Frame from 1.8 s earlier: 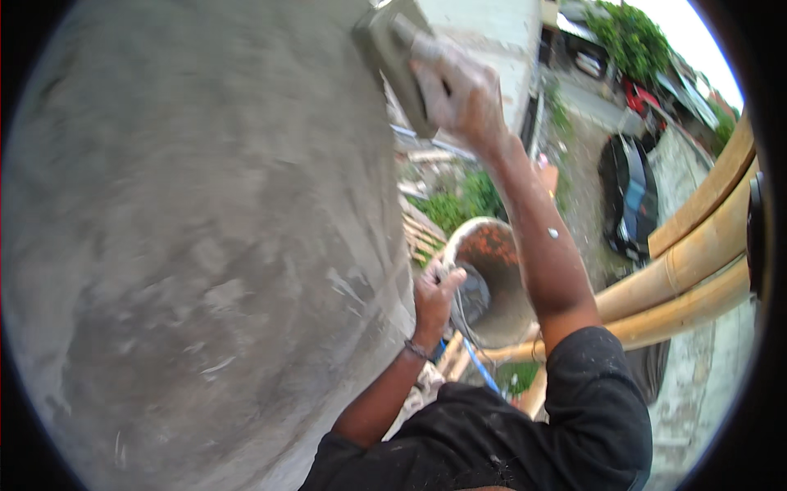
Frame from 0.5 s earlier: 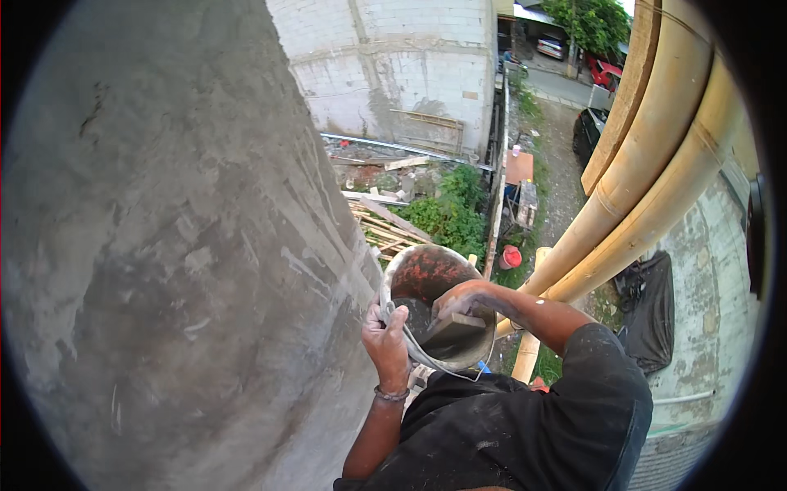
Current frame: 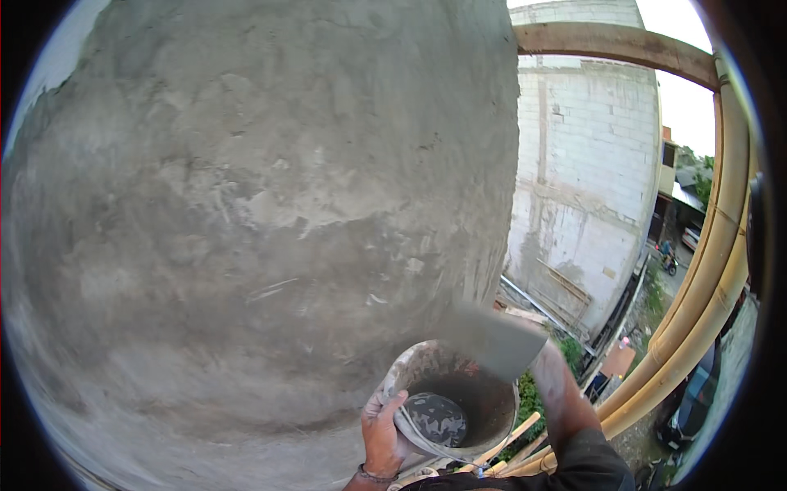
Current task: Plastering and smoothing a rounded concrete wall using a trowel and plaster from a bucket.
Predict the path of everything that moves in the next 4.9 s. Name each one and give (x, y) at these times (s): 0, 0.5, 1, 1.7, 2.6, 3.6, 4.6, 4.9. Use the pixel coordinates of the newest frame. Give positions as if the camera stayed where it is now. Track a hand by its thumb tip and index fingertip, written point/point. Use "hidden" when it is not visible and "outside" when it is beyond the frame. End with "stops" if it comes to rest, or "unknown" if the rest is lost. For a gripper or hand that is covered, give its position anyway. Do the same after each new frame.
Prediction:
plaster-stained bucket with wire handle: (445, 403) (407, 400) (401, 402) (380, 414) (258, 468) (260, 462) (267, 458) (267, 457)
gray rectangular plastering trowel: (494, 341) (394, 15) (376, 125) (350, 86) (360, 24) (359, 123) (383, 130) (372, 16)
left hand: (402, 395)/(399, 381) (348, 401)/(348, 394) (343, 404)/(342, 396) (312, 416)/(313, 408) outside/(217, 483) (211, 487)/(215, 475) stops
right hand: (499, 316)/(484, 318) outside (386, 118)/(378, 88) (365, 87)/(354, 65) outside (372, 118)/(362, 91) (391, 131)/(379, 105) outside

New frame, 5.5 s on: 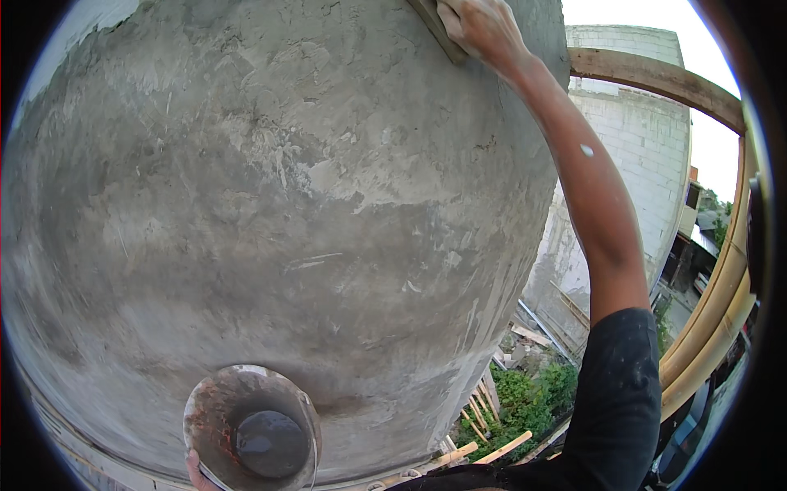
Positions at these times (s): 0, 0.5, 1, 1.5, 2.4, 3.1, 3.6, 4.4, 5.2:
plaster-stained bucket with wire handle: (253, 427) (251, 434) (255, 437) (266, 438) (284, 433) (302, 441) (295, 441) (303, 438) (286, 443)
gray rectangular plastering trowel: (438, 22) (519, 141) (492, 47) (506, 251) (485, 190) (331, 429) (307, 433) (333, 460) (360, 239)
left hand: (192, 452)/(201, 439) (193, 461)/(203, 449) (192, 457)/(199, 444) (210, 463)/(195, 444) (220, 448)/(223, 435) (267, 440)/(258, 437) (254, 443)/(247, 447) (263, 451)/(246, 433) (228, 462)/(231, 451)
right hand: (449, 5)/outside (532, 141)/(519, 110) (506, 30)/(500, 7) (512, 250)/(511, 222) (491, 193)/(492, 162) (303, 423)/(305, 415) (282, 425)/(287, 424) (329, 459)/(307, 457) (364, 213)/(352, 194)

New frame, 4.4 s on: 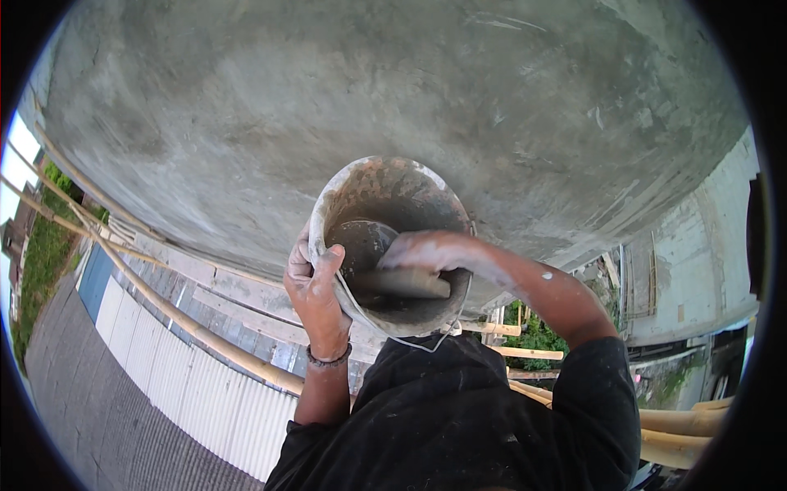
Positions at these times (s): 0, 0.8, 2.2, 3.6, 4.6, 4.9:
plaster-stained bucket with wire handle: (391, 245) (369, 246) (366, 236) stops
gray rectangular plastering trowel: (406, 282) (561, 31) hidden (669, 38) (644, 18) hidden
left hand: (337, 249)/(326, 221) (289, 255)/(299, 241) (293, 242)/(303, 233) (285, 239)/(293, 229) (294, 249)/(296, 234) (293, 245)/(294, 228)
right hand: (403, 279)/(380, 269) (578, 4)/outside unknown

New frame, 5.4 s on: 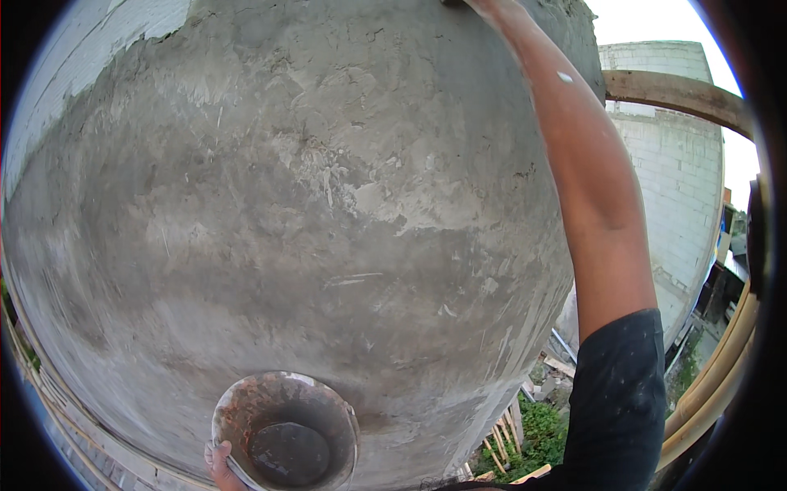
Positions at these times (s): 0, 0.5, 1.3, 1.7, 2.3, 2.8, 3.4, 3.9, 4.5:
plaster-stained bucket with wire handle: (285, 432) (279, 428) (264, 430) (267, 433) (271, 438) stops
gray rectangular plastering trowel: (453, 2) outside outside (419, 50) outside (454, 27) (448, 119) (468, 86) (459, 67)
left hand: (224, 443)/(226, 437) (219, 439)/(227, 434) (212, 442)/(213, 436) (214, 442)/(216, 440) (216, 446)/(221, 445) (213, 445)/(212, 438) (212, 442)/(219, 440) (214, 447)/(219, 437) (199, 448)/(207, 436)
right hand: outside outside outside (424, 41)/(421, 29) outside (442, 4)/(435, 5) (457, 115)/(445, 95) (472, 78)/(464, 45) (473, 54)/(469, 41)

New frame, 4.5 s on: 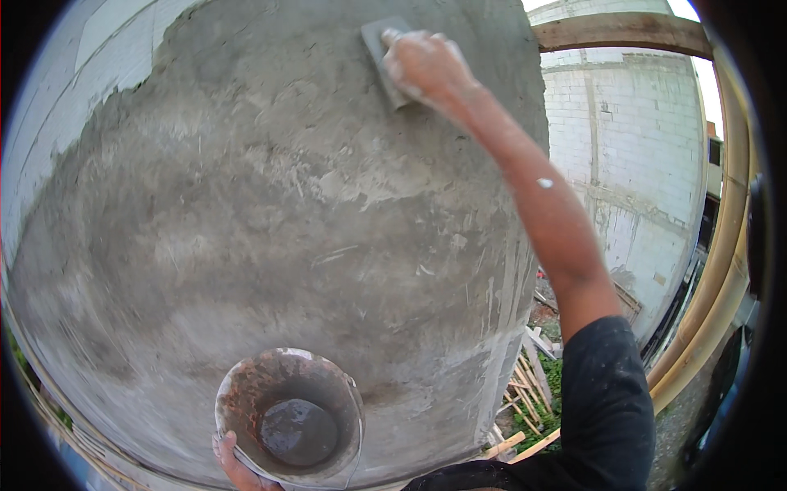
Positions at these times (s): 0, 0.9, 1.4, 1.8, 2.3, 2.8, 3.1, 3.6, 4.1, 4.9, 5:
plaster-stained bucket with wire handle: (290, 417) (378, 378) (407, 381) (428, 386) (472, 390) (495, 392) (490, 400) (487, 405) (487, 406) (493, 383) (498, 381)
gray rectangular plastering trowel: (391, 61) (460, 19) (496, 217) (479, 194) (549, 378) (483, 390) (478, 410) (475, 432) (481, 419) (529, 256) (530, 207)
left hand: (230, 436)/(236, 425) (293, 378)/(300, 361) (326, 373)/(333, 358) (353, 375)/(356, 364) (432, 373)/(433, 363) (461, 367)/(460, 364) (460, 374)/(459, 372) (457, 383)/(458, 381) (454, 382)/(456, 378) (441, 379)/(439, 381) (446, 377)/(445, 378)
right hand: (400, 49)/(397, 37) outside (503, 210)/(497, 192) (487, 197)/(479, 177) (563, 366)/(551, 351) (480, 392)/(486, 390) (473, 403)/(480, 402) (460, 420)/(471, 434) (487, 409)/(475, 407) (542, 246)/(533, 221) (539, 207)/(531, 177)

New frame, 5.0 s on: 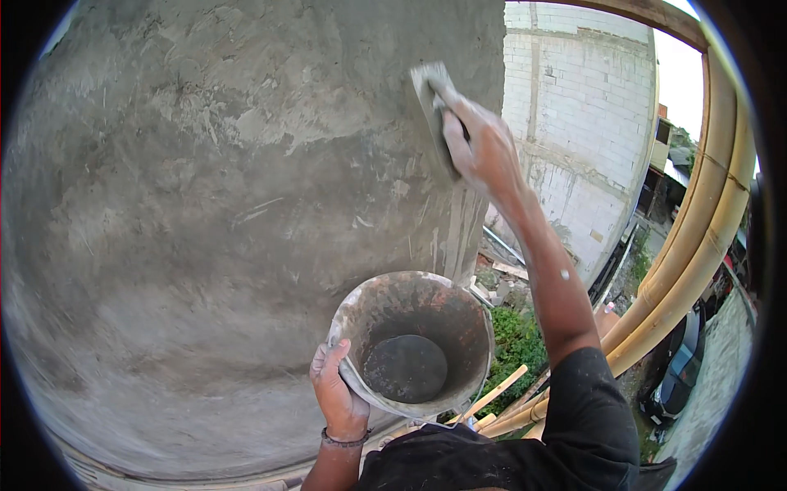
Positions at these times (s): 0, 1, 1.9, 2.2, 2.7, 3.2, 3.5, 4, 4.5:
gray rectangular plastering trowel: (438, 118) (423, 135) (395, 115) (415, 113) (477, 138) (486, 128) (490, 134) (464, 129) (469, 123)
left hand: (342, 342)/(341, 343) (339, 344)/(337, 343) (343, 343)/(343, 333) (342, 343)/(343, 332) (336, 343)/(336, 337) (343, 343)/(342, 335) (347, 342)/(347, 329) (353, 338)/(353, 328) (342, 343)/(342, 333)
right hand: (450, 117)/(438, 82) (432, 139)/(422, 113) (426, 116)/(418, 98) (424, 122)/(417, 97) (484, 130)/(481, 105) (486, 134)/(485, 109) (491, 138)/(494, 113) (477, 127)/(476, 105) (484, 110)/(482, 91)

